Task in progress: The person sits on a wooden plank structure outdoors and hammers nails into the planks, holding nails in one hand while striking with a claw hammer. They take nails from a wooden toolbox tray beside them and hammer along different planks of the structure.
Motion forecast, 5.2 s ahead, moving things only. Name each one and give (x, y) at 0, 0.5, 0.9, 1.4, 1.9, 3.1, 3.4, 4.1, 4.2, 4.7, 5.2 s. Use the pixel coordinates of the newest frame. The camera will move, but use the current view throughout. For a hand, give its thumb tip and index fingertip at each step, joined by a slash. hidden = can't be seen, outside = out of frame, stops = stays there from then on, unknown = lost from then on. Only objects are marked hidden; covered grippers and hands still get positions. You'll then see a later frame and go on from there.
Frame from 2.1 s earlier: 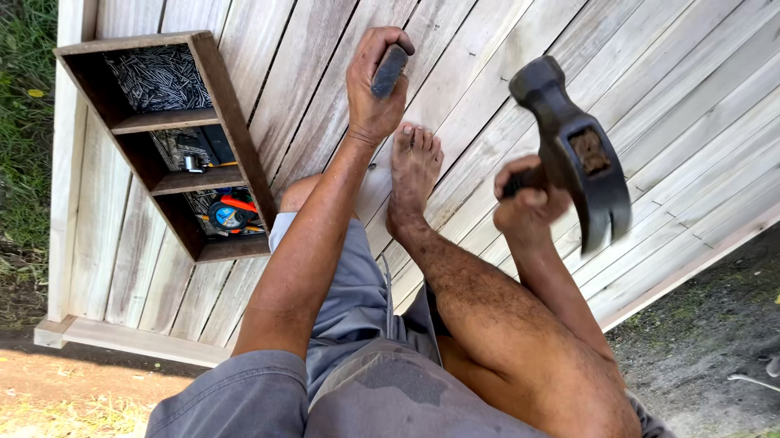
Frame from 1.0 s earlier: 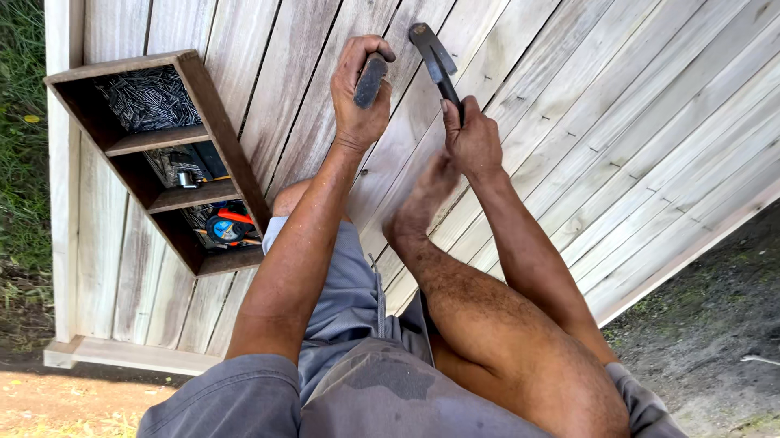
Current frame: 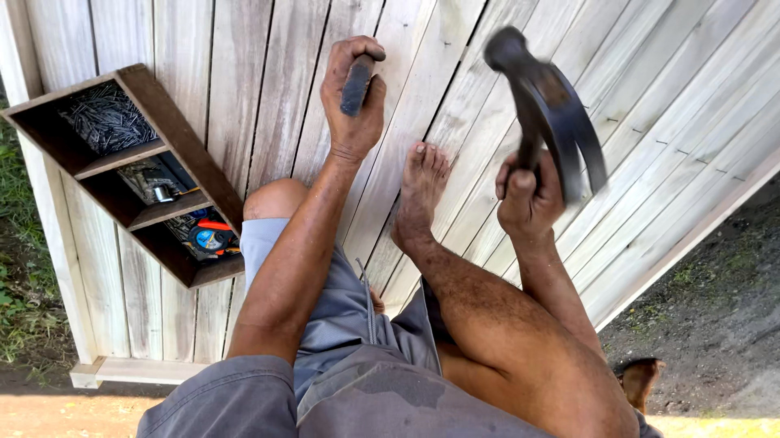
black claw hammer: (536, 116) (478, 103) (464, 65) (439, 77) (454, 82) (453, 180) (437, 181) (460, 172) (520, 183) (494, 85) (601, 72)
flat rusty metal punch: (357, 85) (357, 86) (357, 89) (363, 94) (364, 106) (408, 110) (401, 110) (409, 107) (404, 116) stops
left hand: (373, 83)/(378, 58) (369, 84)/(375, 59) (367, 88)/(372, 60) (371, 89)/(374, 64) (388, 106)/(387, 79) (425, 115)/(431, 91) (411, 120)/(419, 97) (417, 115)/(423, 93) stops
right hand: (522, 178)/(509, 169) (469, 143)/(470, 135) (468, 118)/(471, 125) (448, 118)/(456, 127) (463, 117)/(457, 139) (487, 212)/(493, 200) (465, 209)/(480, 197) (493, 199)/(495, 193) (522, 211)/(518, 203) (498, 132)/(498, 134) (579, 150)/(548, 151)

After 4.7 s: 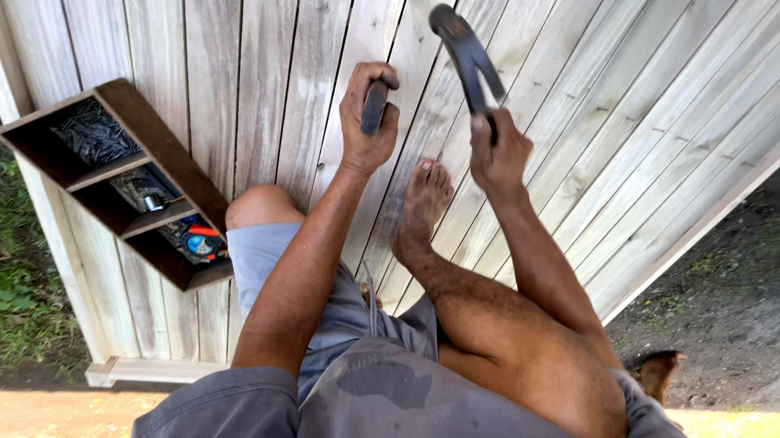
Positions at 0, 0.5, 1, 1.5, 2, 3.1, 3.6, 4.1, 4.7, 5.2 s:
black claw hammer: (472, 71) (569, 48) (507, 34) (498, 62) (446, 104) (463, 153) (541, 184) (504, 191) (474, 198) (474, 188)
flat rusty metal punch: (374, 107) (378, 109) (376, 108) (379, 108) (374, 106) (400, 146) (409, 142) (411, 148) (435, 176) (446, 148)
left hand: (384, 109)/(389, 83) (386, 110)/(391, 84) (383, 109)/(390, 84) (385, 108)/(390, 82) (382, 102)/(390, 78) (428, 141)/(430, 118) (437, 146)/(435, 131) (448, 145)/(447, 127) (459, 169)/(462, 150) (474, 142)/(470, 149)
right hand: (478, 120)/(481, 122) (547, 134)/(522, 137) (505, 114)/(497, 134) (492, 136)/(489, 137) (449, 137)/(461, 148) (464, 176)/(481, 180) (537, 210)/(566, 205) (500, 221)/(521, 221) (458, 226)/(477, 240) (464, 221)/(485, 227)

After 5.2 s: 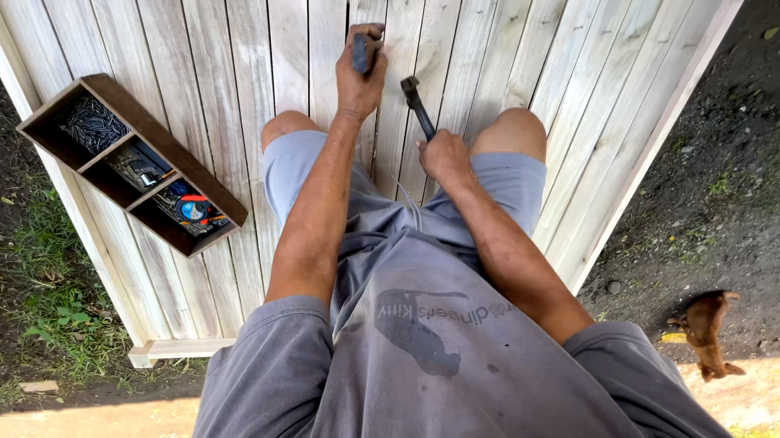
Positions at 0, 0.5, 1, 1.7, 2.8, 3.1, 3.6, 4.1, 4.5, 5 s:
black claw hammer: (419, 109) (471, 69) (433, 98) (416, 90) (410, 17) outside outside (406, 44) (458, 107) (449, 107)
flat rusty metal punch: (362, 54) (388, 55) (391, 59) (384, 60) (393, 63) (394, 64) (389, 63) (386, 63) (369, 93) (402, 123)
left hand: (385, 45)/(380, 48) (395, 55)/(393, 33) (406, 60)/(398, 36) (397, 60)/(393, 35) (399, 60)/(392, 34) (395, 57)/(393, 35) (394, 58)/(391, 36) (390, 56)/(387, 31) (386, 81)/(378, 63) (417, 116)/(413, 100)
right hand: (416, 141)/(439, 146) (462, 125)/(481, 137) (434, 143)/(455, 139) (419, 126)/(443, 126) (409, 44)/(420, 46) (434, 28)/(435, 29) (422, 22)/(421, 34) (410, 64)/(431, 81) (457, 120)/(473, 141) (447, 120)/(465, 134)

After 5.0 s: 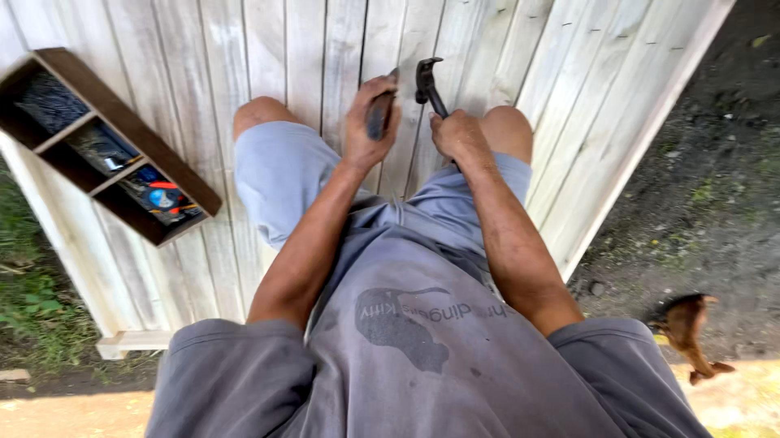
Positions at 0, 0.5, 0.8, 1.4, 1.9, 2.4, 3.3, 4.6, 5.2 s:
black claw hammer: (434, 97) (442, 115) (457, 107) (486, 95) (465, 118) (493, 42) outside (453, 91) (515, 50)
flat rusty metal punch: (380, 112) (374, 75) (379, 75) (411, 72) (416, 75) (404, 74) (403, 69) (391, 99) (425, 75)
left hand: (396, 105)/(391, 87) (394, 62)/(389, 46) (397, 65)/(391, 48) (420, 66)/(416, 43) (421, 66)/(421, 43) (412, 67)/(407, 44) (409, 64)/(406, 39) (407, 90)/(402, 72) (439, 67)/(435, 48)
right hand: (431, 112)/(451, 127) (435, 127)/(452, 146) (456, 124)/(460, 155) (485, 147)/(486, 142) (475, 165)/(475, 161) (477, 82)/(474, 71) (451, 46)/(451, 56) (442, 112)/(459, 138) (503, 85)/(507, 112)

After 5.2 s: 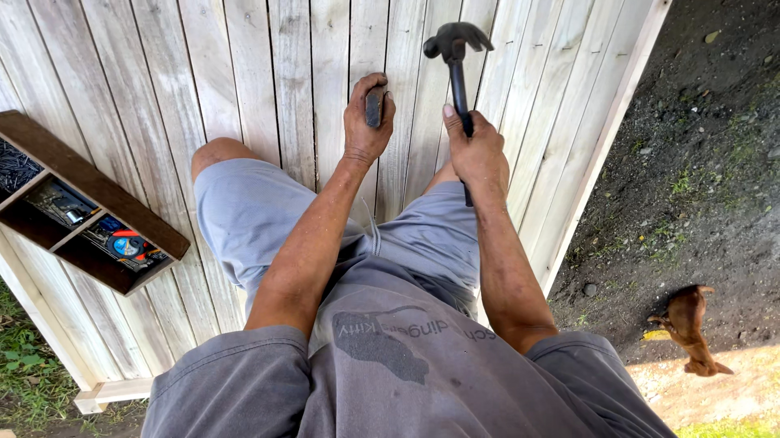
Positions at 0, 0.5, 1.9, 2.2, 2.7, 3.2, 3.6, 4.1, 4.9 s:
black claw hammer: (457, 75) (432, 123) (390, 31) (394, 38) (436, 97) (442, 118) (451, 111) (482, 77) (475, 57)
flat rusty metal punch: (375, 106) (393, 95) (388, 96) (387, 94) (384, 95) (408, 141) (386, 96) (441, 51) (436, 40)
left hand: (388, 97)/(382, 80) (401, 90)/(398, 68) (394, 94)/(387, 68) (394, 92)/(387, 65) (395, 92)/(389, 69) (422, 129)/(419, 116) (404, 87)/(400, 77) (454, 48)/(457, 22) (454, 33)/(455, 6)
right hand: (449, 110)/(460, 134) (434, 161)/(450, 162) (408, 52)/(418, 66) (405, 47)/(413, 62) (437, 120)/(459, 136) (443, 148)/(457, 152) (445, 142)/(461, 155) (476, 105)/(491, 117) (475, 97)/(477, 106)

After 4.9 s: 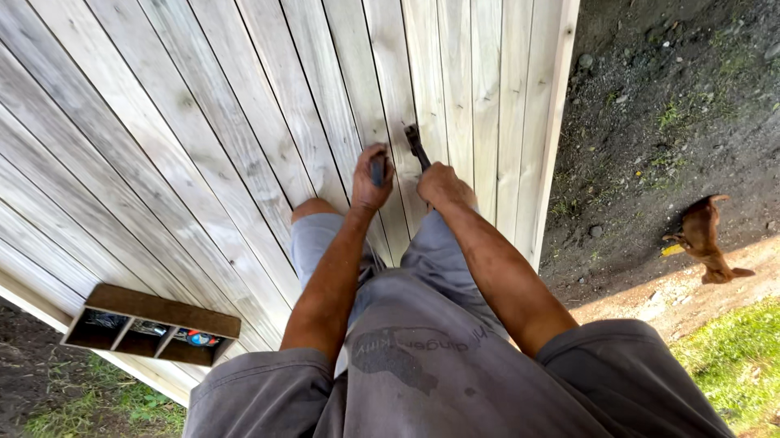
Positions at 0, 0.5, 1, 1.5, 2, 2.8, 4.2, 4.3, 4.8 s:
black claw hammer: (417, 146) (480, 171) (560, 168) (618, 129) (611, 115) (564, 114) (533, 146) (534, 146) (559, 169)
flat rusty metal punch: (378, 170) (451, 158) (535, 87) (558, 72) (552, 71) (548, 72) (508, 153) stops
left hand: (390, 158)/(384, 143) (465, 155)/(463, 148) (552, 82)/(550, 73) (575, 65)/(567, 56) (566, 79)/(564, 70) (560, 77)/(556, 71) (519, 146)/(523, 138) (513, 145)/(515, 138) (512, 152)/(516, 139)
right hand: (424, 182)/(430, 182) (470, 189)/(474, 201) (546, 185)/(549, 203) (598, 158)/(596, 164) (590, 141)/(596, 145) (549, 135)/(551, 145) (521, 154)/(524, 165) (520, 155)/(522, 167) (543, 194)/(544, 200)

